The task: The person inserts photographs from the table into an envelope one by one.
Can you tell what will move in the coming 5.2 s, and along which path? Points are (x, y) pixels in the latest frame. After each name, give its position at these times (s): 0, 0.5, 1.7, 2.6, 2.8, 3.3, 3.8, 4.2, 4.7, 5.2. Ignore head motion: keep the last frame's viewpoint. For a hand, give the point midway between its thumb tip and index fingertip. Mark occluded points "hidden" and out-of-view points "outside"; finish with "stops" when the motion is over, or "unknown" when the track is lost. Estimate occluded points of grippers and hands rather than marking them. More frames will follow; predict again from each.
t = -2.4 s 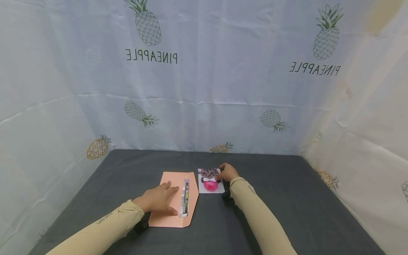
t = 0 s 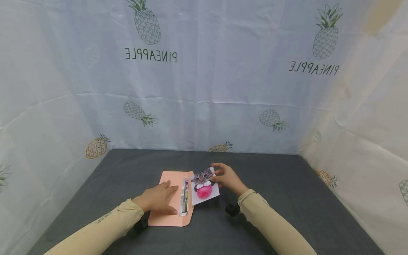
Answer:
photo of cat with pink ball: (204, 186) (202, 186) (200, 188) (194, 195) (194, 196) (194, 196) (192, 197) stops
right hand: (210, 173) (208, 173) (203, 175) (197, 184) (198, 184) (200, 190) (196, 192) (193, 194) (189, 195) (190, 197)

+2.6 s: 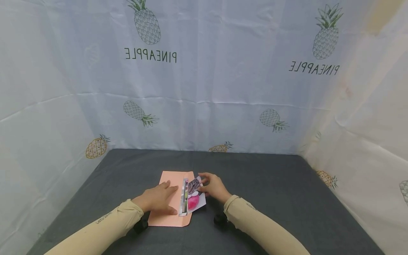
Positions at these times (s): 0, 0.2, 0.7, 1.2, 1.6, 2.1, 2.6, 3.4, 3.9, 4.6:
right hand: (197, 184) (198, 184) (200, 190) (196, 192) (193, 194) (189, 195) (190, 197) (186, 201) stops

